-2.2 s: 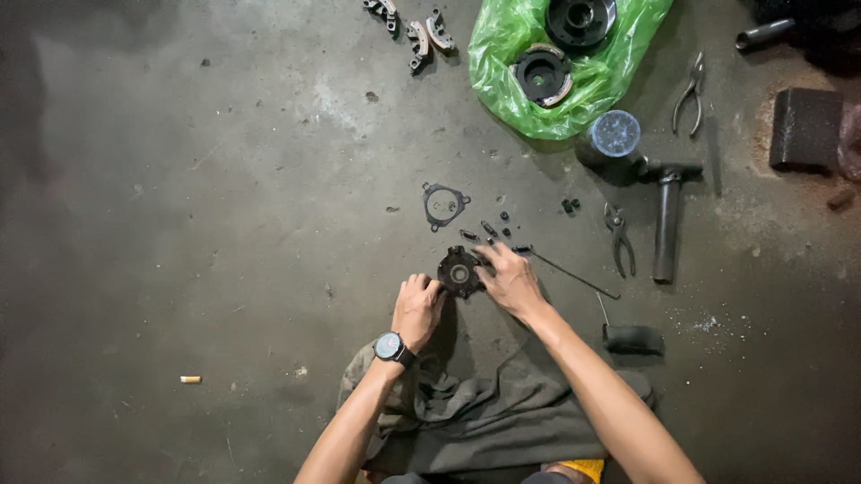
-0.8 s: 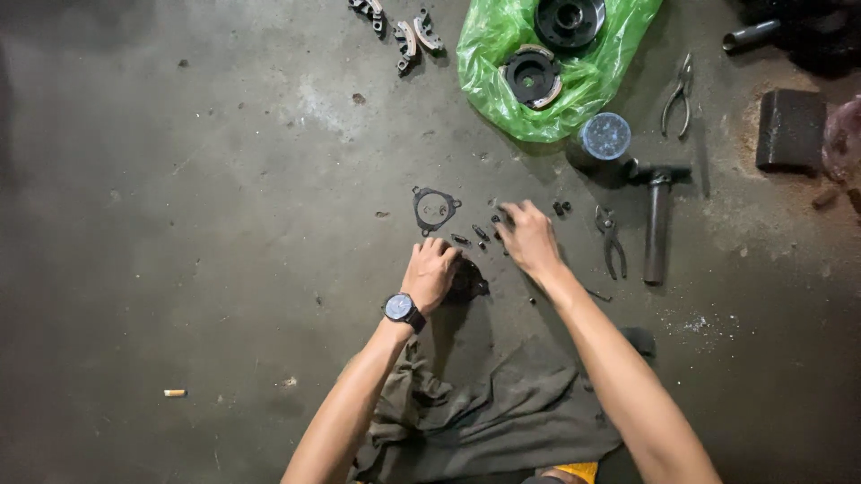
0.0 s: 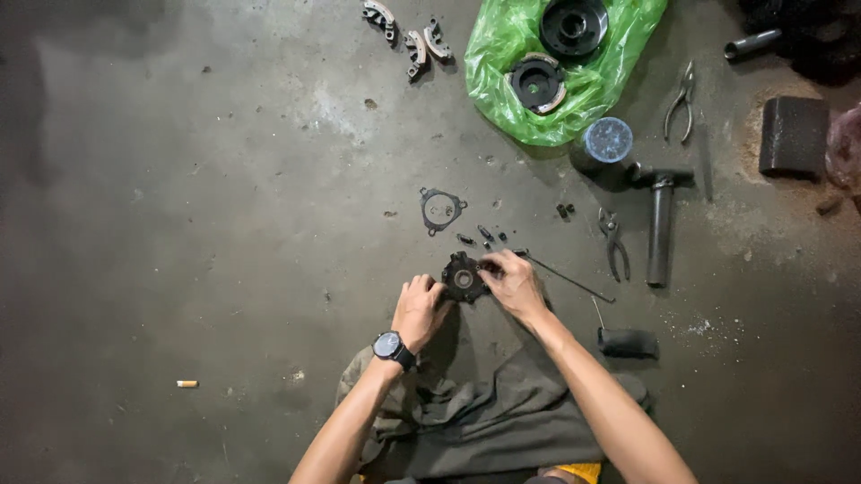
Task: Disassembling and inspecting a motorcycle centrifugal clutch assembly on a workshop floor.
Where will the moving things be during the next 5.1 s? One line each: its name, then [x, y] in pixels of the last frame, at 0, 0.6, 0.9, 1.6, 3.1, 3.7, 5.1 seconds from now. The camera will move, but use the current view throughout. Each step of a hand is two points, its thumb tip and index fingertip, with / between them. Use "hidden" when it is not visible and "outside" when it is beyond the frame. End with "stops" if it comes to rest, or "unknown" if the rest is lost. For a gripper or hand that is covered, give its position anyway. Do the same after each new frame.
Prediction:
round black clutch drive plate: [463, 278] [460, 270] [460, 270] [460, 270] [465, 297] stops
curved metal clutch shoe: [437, 42] [437, 42] [437, 42] hidden [510, 322] [506, 313] [446, 336]
curved metal clutch shoe: [416, 52] [416, 52] [416, 52] [416, 52] [416, 52] [416, 52] [471, 198]
curved metal clutch shoe: [381, 19] [381, 19] [381, 19] [390, 9] [499, 193] stops
left hand: [449, 305]/[443, 290] [397, 260]/[380, 203] [353, 232]/[349, 173] [355, 227]/[355, 180] [452, 321]/[444, 306] [450, 319]/[444, 313] [447, 276]/[440, 260]
right hand: [481, 274]/[484, 259] [486, 238]/[491, 219] [452, 85]/[461, 65] [377, 6]/outside [522, 315]/[505, 302] [501, 318]/[505, 302] [479, 204]/[481, 189]

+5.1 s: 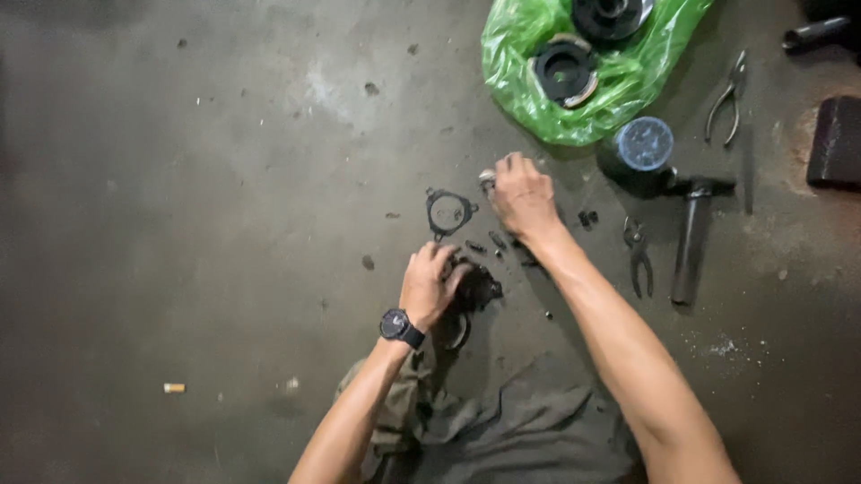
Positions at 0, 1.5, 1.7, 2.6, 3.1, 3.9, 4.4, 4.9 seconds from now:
round black clutch drive plate: [476, 286] [471, 280] [467, 287] [474, 285] [471, 283] [466, 302] stops
curved metal clutch shoe: [459, 331] [460, 312] [438, 296] [429, 270] [423, 264] [435, 289] [450, 270] [452, 277]
curved metal clutch shoe: [488, 181] [504, 307] [495, 320] [490, 344] [486, 359] [486, 359] [486, 359] [470, 355]
curved metal clutch shoe: [523, 178] [523, 178] [523, 178] [527, 251] [529, 292] [494, 282] [500, 281] [503, 284]
left hand: [463, 267]/[457, 250] [464, 326]/[450, 307] [430, 314]/[428, 299] [479, 329]/[475, 338] [432, 288]/[430, 275] [428, 294]/[435, 264] [438, 297]/[440, 261] [451, 335]/[442, 265]
right hand: [500, 190]/[503, 173] [499, 293]/[503, 281] [493, 311]/[493, 298] [491, 339]/[497, 313] [520, 286]/[524, 272] [490, 292]/[490, 281] [504, 296]/[517, 294] [486, 334]/[485, 332]

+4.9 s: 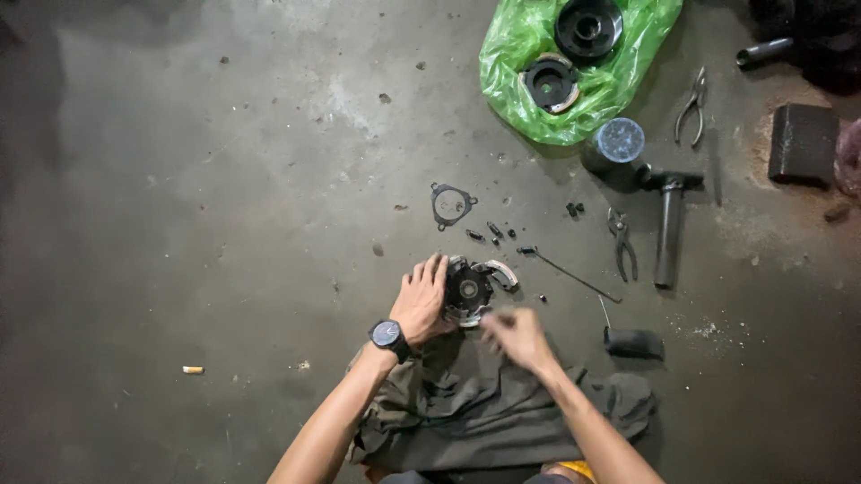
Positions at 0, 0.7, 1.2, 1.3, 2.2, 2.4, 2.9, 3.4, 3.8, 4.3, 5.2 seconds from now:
round black clutch drive plate: [467, 288] [470, 282] [468, 286] [469, 284] [466, 261] [465, 262] [467, 260] [463, 259] [466, 260] [466, 279] [465, 273]
curved metal clutch shoe: [453, 265] [456, 258] [457, 262] [457, 260] [454, 238] [450, 243] [452, 241] [452, 241] [452, 241] hidden hidden
curved metal clutch shoe: [470, 319] [470, 303] [468, 307] [467, 305] [470, 289] [474, 289] hidden hidden hidden hidden hidden
curved metal clutch shoe: [502, 273] [494, 273] [491, 279] [493, 279] [489, 260] [489, 261] [492, 259] [488, 259] [488, 257] hidden hidden
small dark coil spring: [526, 250] [526, 250] [526, 250] [526, 250] [526, 250] [529, 244] [480, 290] hidden hidden hidden hidden
small dark coil spring: [495, 230] [495, 230] [495, 230] [495, 230] [495, 230] [495, 230] [495, 230] [495, 230] [495, 230] [500, 221] [471, 282]
left hand: [453, 321]/[445, 254] [458, 322]/[451, 253] [455, 324]/[455, 253] [454, 322]/[451, 250] [440, 283]/[452, 225] [450, 280]/[437, 238] [472, 307]/[476, 292] [462, 288]/[462, 277] [461, 289]/[461, 281] [482, 308]/[449, 255] [468, 287]/[466, 277]
right hand: [486, 320]/[485, 319] [498, 280]/[511, 293] [492, 292]/[505, 294] [494, 288]/[506, 286] [520, 258]/[521, 249] [530, 246]/[530, 232] [490, 300]/[486, 293] [502, 266]/[502, 253] [490, 263]/[491, 245] [503, 236]/[509, 227] [483, 283]/[483, 273]

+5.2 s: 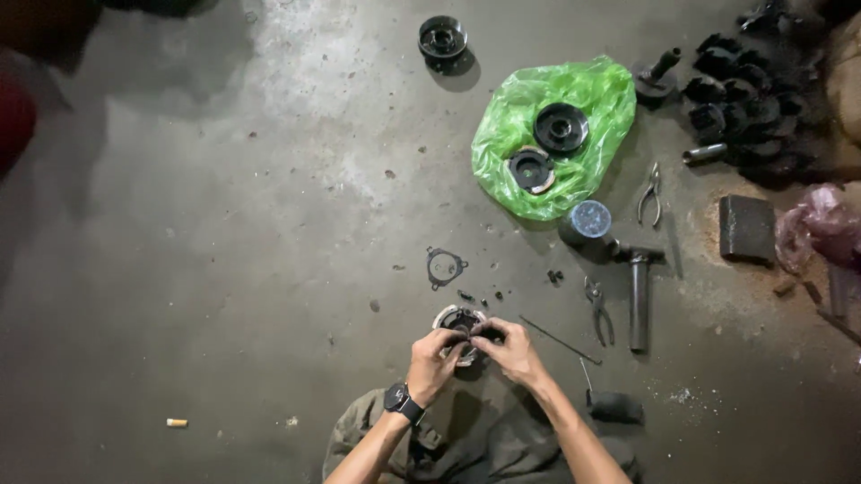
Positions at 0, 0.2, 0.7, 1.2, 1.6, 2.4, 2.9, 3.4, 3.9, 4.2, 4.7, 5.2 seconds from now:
round black clutch drive plate: [461, 327] [461, 327] [466, 329] [465, 327] [457, 333] [470, 317] [469, 318] [470, 320] [466, 318] [482, 334] [490, 338] [490, 339]
small dark coil spring: [465, 296] [465, 296] [465, 296] [465, 296] [465, 296] [480, 337] [476, 344] hidden hidden hidden hidden hidden
thin metal spring hook rod: [560, 340] [560, 340] [560, 340] [560, 340] [560, 340] [560, 340] [560, 340] [560, 340] [547, 329] [545, 325] [506, 332] [501, 337]
left hand: [463, 343]/[461, 333] [456, 349]/[456, 340] [453, 357]/[448, 345] [471, 353]/[464, 344] [462, 360]/[434, 322] [473, 358]/[471, 331] [473, 353]/[470, 343] [475, 350]/[468, 339] [463, 359]/[451, 287] [479, 370]/[474, 303] [462, 346]/[454, 311] [474, 346]/[471, 313]
right hand: [476, 341]/[475, 333] [477, 343]/[476, 333] [507, 332]/[504, 329] [497, 330]/[496, 326] [483, 334]/[488, 328] [491, 342]/[493, 329] [487, 350]/[486, 338] [492, 328]/[501, 317] [551, 343]/[563, 325] [542, 328]/[545, 323] [511, 338]/[514, 331] [506, 343]/[506, 338]

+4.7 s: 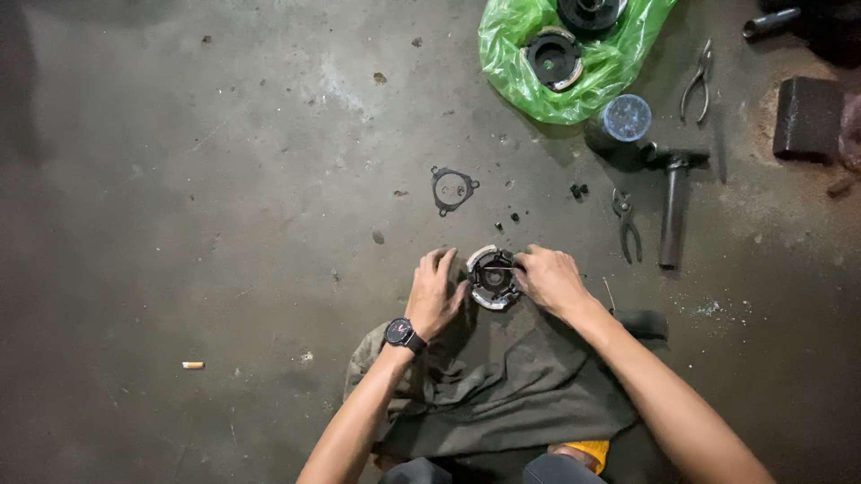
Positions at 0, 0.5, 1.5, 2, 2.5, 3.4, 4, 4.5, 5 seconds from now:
round black clutch drive plate: [494, 278] [494, 277] [496, 276] [489, 289] [514, 287] [501, 286] [500, 284] [496, 297] [512, 305]
thin metal spring hook rod: [511, 269] [506, 275] [493, 288] hidden hidden [505, 296] [497, 295] [507, 290] [517, 285]
left hand: [464, 285]/[452, 248] [477, 283]/[472, 247] [474, 277]/[468, 257] [468, 268]/[463, 252] [502, 297]/[510, 252] [483, 289]/[474, 257] [479, 284]/[472, 265] [478, 278]/[471, 264] [499, 317]/[521, 279]
right hand: [518, 272]/[521, 263] [511, 278]/[512, 272] [501, 294]/[499, 292] [469, 266]/[471, 262] [572, 275]/[575, 272] [511, 301]/[512, 297] [505, 299]/[504, 297] [481, 271]/[485, 268] [584, 283]/[582, 277]

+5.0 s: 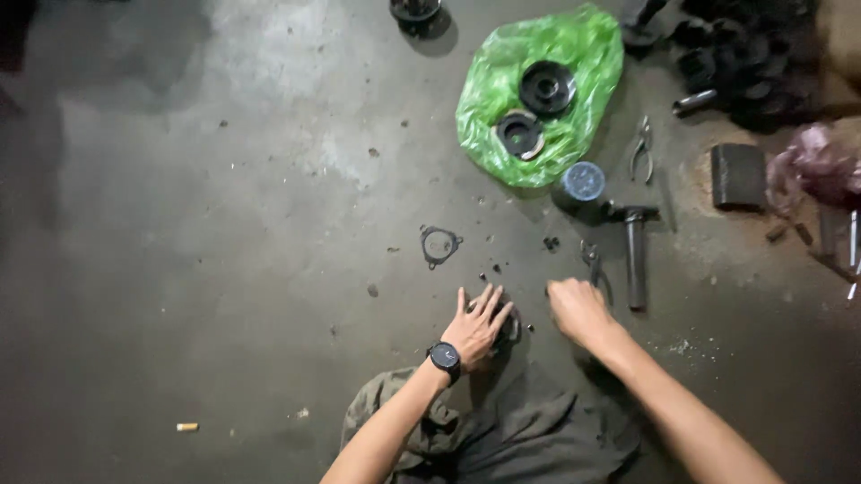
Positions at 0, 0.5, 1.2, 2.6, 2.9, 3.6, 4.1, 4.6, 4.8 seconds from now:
round black clutch drive plate: [500, 327] [490, 309] [492, 317] [467, 325] [477, 323] [472, 316] [473, 308] [473, 307] [476, 316]
thin metal spring hook rod: [503, 307] [513, 300] [498, 325] [534, 299] [585, 315] stops
dark-handled pliers: [593, 266] [593, 266] [593, 266] [593, 266] [607, 274] [528, 322] [526, 305] [507, 314] [517, 304]
left hand: [489, 340]/[506, 301] [487, 331]/[462, 301] [479, 322]/[470, 294] [450, 312]/[442, 306] [448, 305]/[438, 289] [485, 339]/[452, 285] [488, 334]/[453, 283] [486, 335]/[454, 282] [465, 321]/[467, 284]
right hand: [562, 304]/[560, 299] [516, 303]/[516, 296] [506, 332]/[507, 328] [533, 315]/[533, 312] [593, 293]/[614, 280] [534, 330]/[532, 309] [515, 301]/[512, 298] [504, 304]/[498, 297] [507, 294]/[502, 289]

